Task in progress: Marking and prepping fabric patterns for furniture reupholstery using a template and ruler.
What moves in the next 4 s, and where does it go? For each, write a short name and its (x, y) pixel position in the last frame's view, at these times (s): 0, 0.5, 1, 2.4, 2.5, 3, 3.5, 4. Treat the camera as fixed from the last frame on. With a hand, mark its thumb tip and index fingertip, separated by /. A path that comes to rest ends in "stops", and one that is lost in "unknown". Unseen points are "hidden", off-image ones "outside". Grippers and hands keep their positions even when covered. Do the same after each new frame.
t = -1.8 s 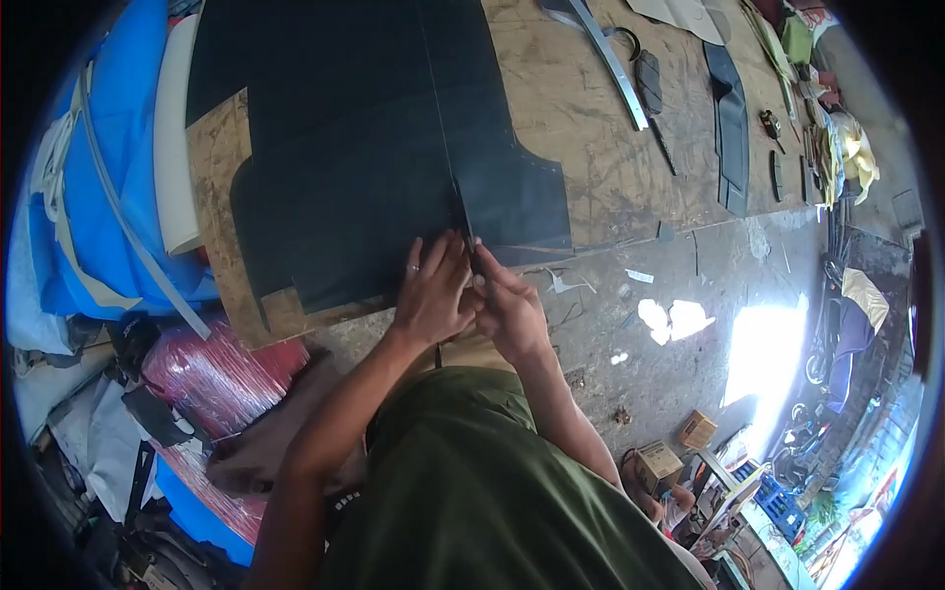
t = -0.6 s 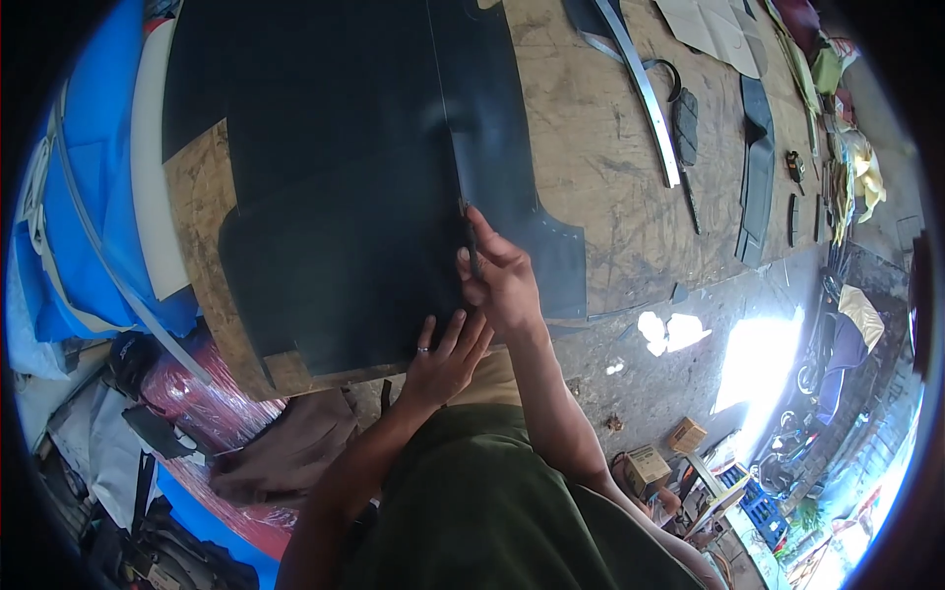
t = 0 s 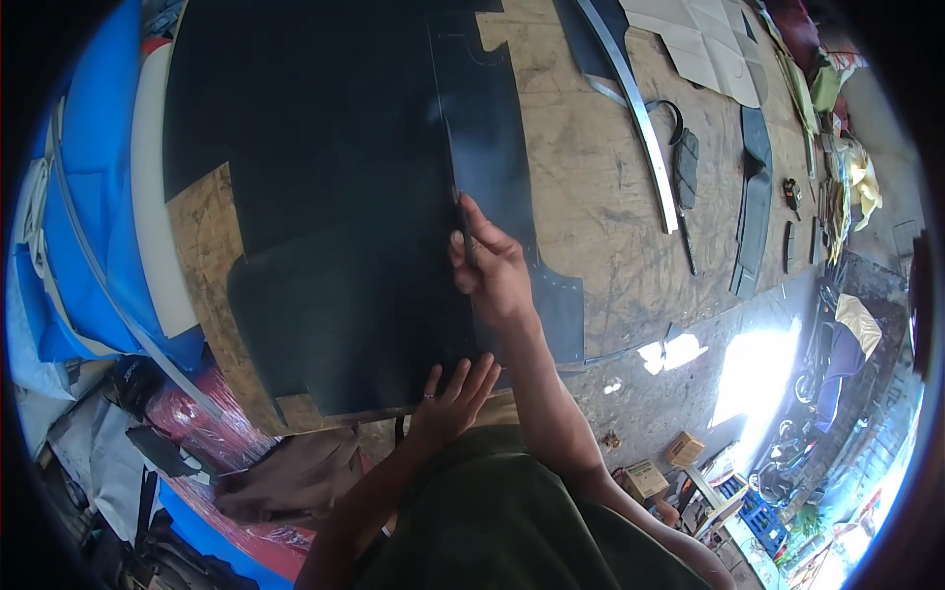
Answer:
black-handled scissors: (458, 199) (449, 163) (443, 117) (510, 225) (562, 286) (706, 312) (709, 170) (653, 95)
thin vinyl strip: (663, 102) (663, 102) (663, 102) (663, 102) (663, 102) (663, 102) (610, 101) (605, 111)
left hand: (477, 390)/(492, 366) (483, 398)/(491, 370) (482, 402)/(490, 376) (487, 384)/(490, 363) (493, 387)/(495, 371) (605, 248)/(608, 244) (540, 79)/(520, 82) (585, 126)/(597, 138)
right hand: (458, 241)/(463, 198) (451, 208)/(452, 169) (443, 155)/(447, 123) (525, 284)/(509, 239) (573, 343)/(564, 298) (695, 359)/(696, 324) (725, 209)/(710, 176) (677, 104)/(650, 97)

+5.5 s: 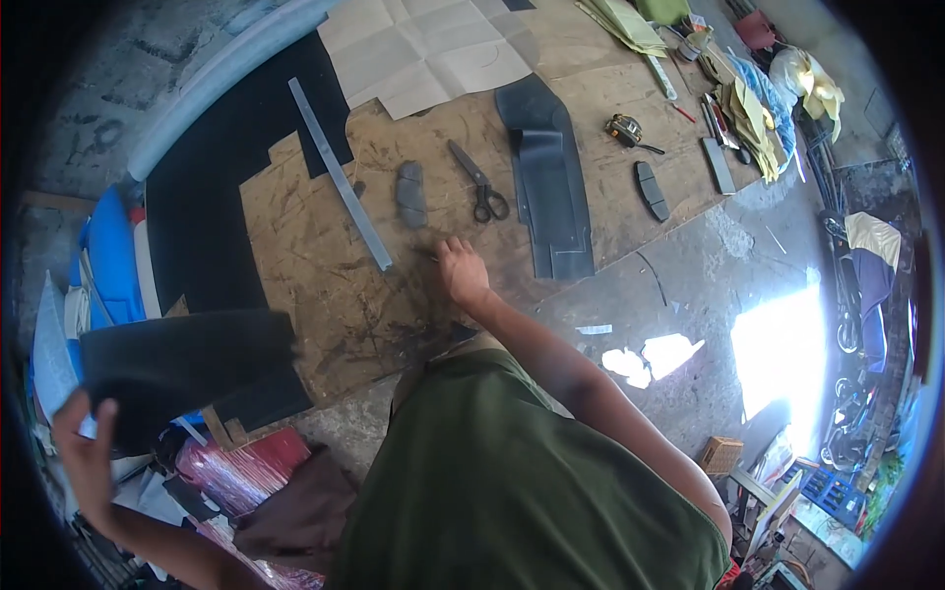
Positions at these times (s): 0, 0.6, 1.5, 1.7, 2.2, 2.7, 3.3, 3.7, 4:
notched black vinyl panel: (185, 366) (257, 246) (284, 242) stops
marking pen: (440, 254) (435, 248) (480, 231) (554, 204) hidden hidden (629, 184) (583, 229) (587, 227)
curved dark gray template: (543, 165) (543, 165) (543, 165) (543, 165) (550, 154) (588, 72) (608, 119) stops
left hand: (103, 409)/(90, 389) (169, 183)/(163, 164) (352, 303)/(335, 283) (348, 303)/(333, 282) (342, 301)/(330, 282) stops
right hand: (441, 259)/(441, 251) (453, 261)/(452, 253) (496, 223)/(485, 206) (559, 214)/(570, 193) (600, 179)/(606, 165) (643, 6)/(651, 0) (628, 188)/(638, 175) (581, 238)/(590, 227) (585, 234)/(595, 222)

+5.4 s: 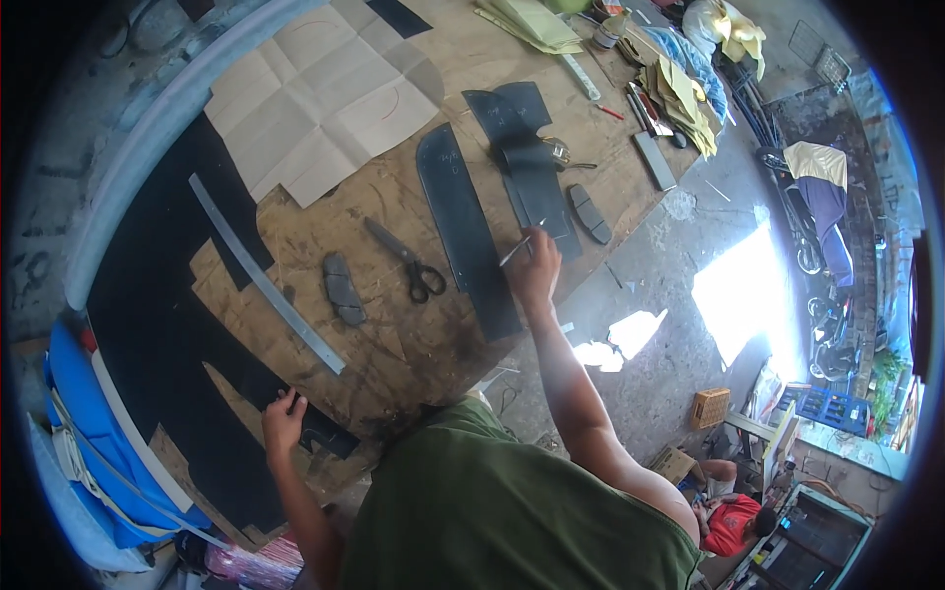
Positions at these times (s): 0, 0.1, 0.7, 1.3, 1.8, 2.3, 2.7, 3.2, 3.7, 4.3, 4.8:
marking pen: (520, 245) (531, 242) (564, 234) (565, 245) (566, 241) (570, 235) (575, 207) (573, 255) (570, 309) (500, 422) hidden
creased brown paper pattern: (322, 100) (322, 100) (322, 100) (322, 101) (304, 38) (201, 127) (233, 164) (242, 158) stops
long dark template with rounded tip: (517, 170) (519, 169) (529, 172) (527, 170) (530, 171) (532, 164) (540, 166) (514, 187) (483, 213) (491, 211) (491, 211)
left hand: (303, 403)/(294, 392) (302, 402)/(295, 392) (288, 303)/(281, 293) (332, 191)/(327, 164) (220, 26)/(219, 33) (167, 190)/(172, 168) (270, 269)/(239, 257) (287, 412)/(257, 415) (293, 446)/(270, 447) (293, 443)/(269, 443) (304, 461)/(279, 459)
right hand: (528, 248)/(535, 229) (534, 244)/(543, 224) (565, 239)/(578, 225) (562, 239)/(579, 232) (564, 236)/(580, 230) (578, 237)/(583, 222) (556, 201)/(559, 185) (529, 112)/(522, 104) (556, 308)/(573, 301) (510, 422)/(516, 414) (485, 424)/(488, 418)

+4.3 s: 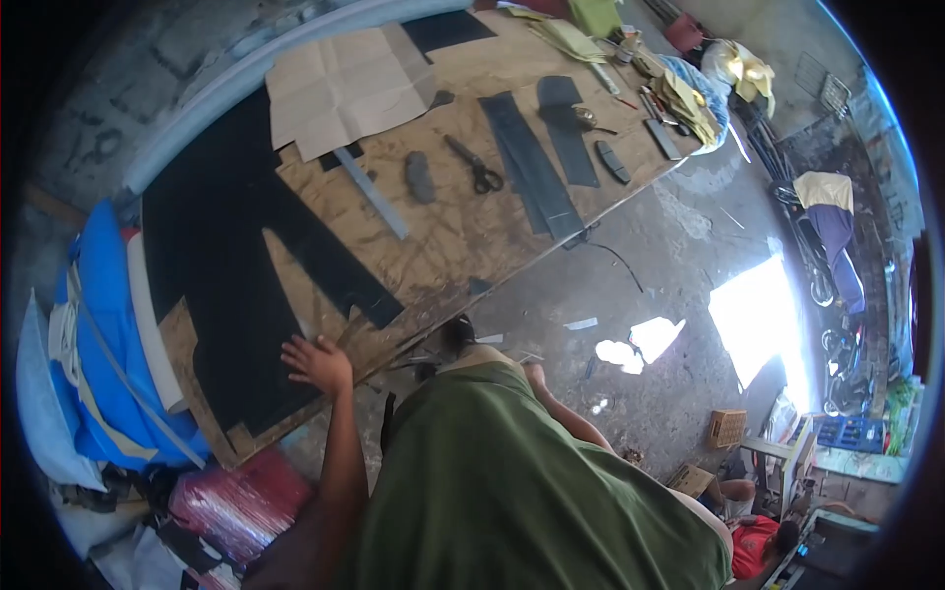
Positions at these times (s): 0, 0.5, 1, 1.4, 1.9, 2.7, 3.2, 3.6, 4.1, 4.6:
creased brown paper pattern: (349, 88) (349, 88) (349, 88) (349, 88) (349, 88) (349, 88) (354, 103) (358, 104) (369, 98) (414, 79)
left hand: (320, 341)/(294, 340) (331, 346)/(306, 334) (381, 340)/(364, 317) (283, 353)/(253, 351) (312, 329)/(283, 321) (368, 310)/(347, 288) (335, 341)/(315, 326) (341, 359)/(324, 345) (357, 369)/(339, 357) (347, 354)/(326, 342)
right hand: (542, 356)/(548, 353) (515, 367)/(517, 366) (516, 368)/(516, 367) (525, 358)/(525, 360) (510, 309)/(519, 330) (445, 128)/(451, 126) (461, 101)/(468, 98) (440, 102)/(445, 99) (467, 78)/(472, 74) (518, 67)/(527, 68)

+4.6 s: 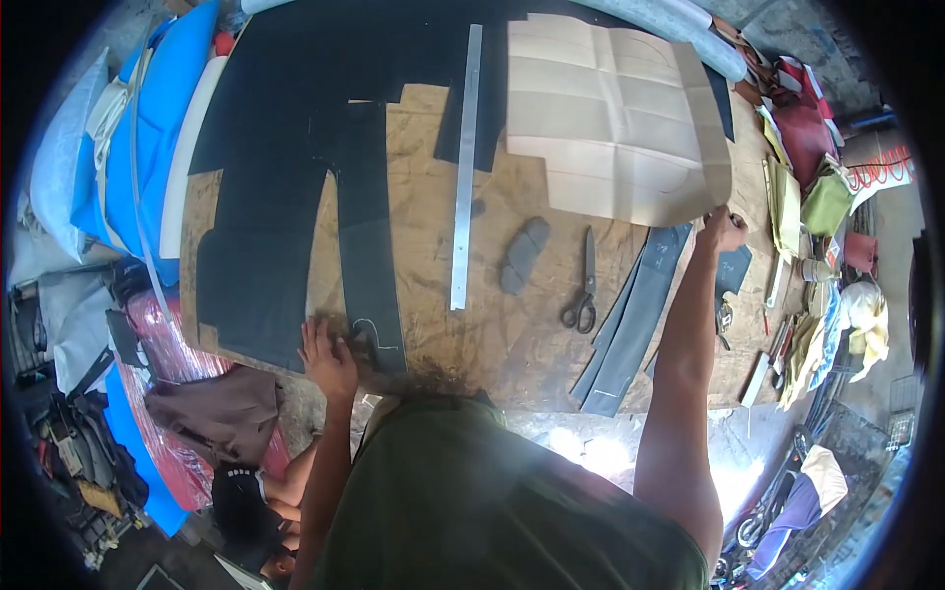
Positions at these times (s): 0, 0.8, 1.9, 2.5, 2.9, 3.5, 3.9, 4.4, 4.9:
marking pen: hidden (670, 344) (615, 402) (381, 393) (364, 379) (361, 382) (385, 386) (371, 391) (407, 246)
creased brown paper pattern: (617, 118) (639, 135) stops
long dark template with rounded tip: (636, 317) (636, 317) (617, 370) (332, 298) (341, 278) (340, 273) (343, 273) (322, 278) (317, 277)
left hand: (337, 344)/(324, 321) (375, 325)/(364, 291) (407, 344)/(413, 337) (290, 215)/(311, 215) (320, 190)/(313, 190) (327, 177)/(323, 177) (329, 177)/(323, 178) (313, 183)/(309, 179) (348, 182)/(346, 156)
right hand: (723, 204)/(729, 212) (666, 334)/(675, 332) (593, 394)/(618, 390) (356, 398)/(362, 387) (363, 372)/(366, 367) (359, 379)/(362, 377) (366, 386)/(374, 387) (357, 390)/(366, 391) (379, 229)/(383, 221)

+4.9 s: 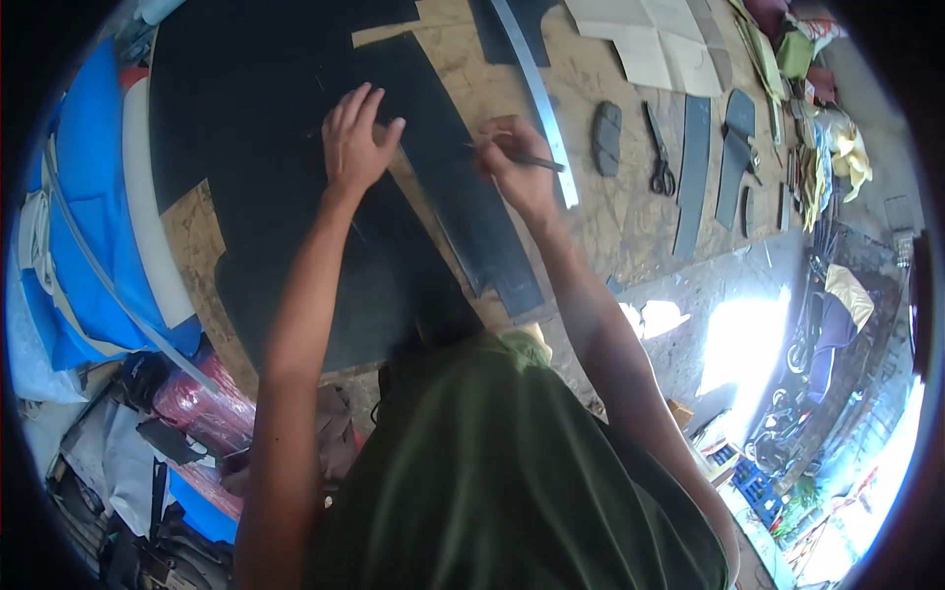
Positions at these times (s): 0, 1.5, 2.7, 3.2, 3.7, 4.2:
marking pen: (520, 156) (442, 87) (454, 91) (513, 171) (556, 268) (575, 272)
right hand: (479, 148)/(477, 139) (418, 94)/(416, 89) (422, 93)/(423, 88) (490, 166)/(479, 158) (535, 259)/(531, 247) (545, 260)/(539, 250)

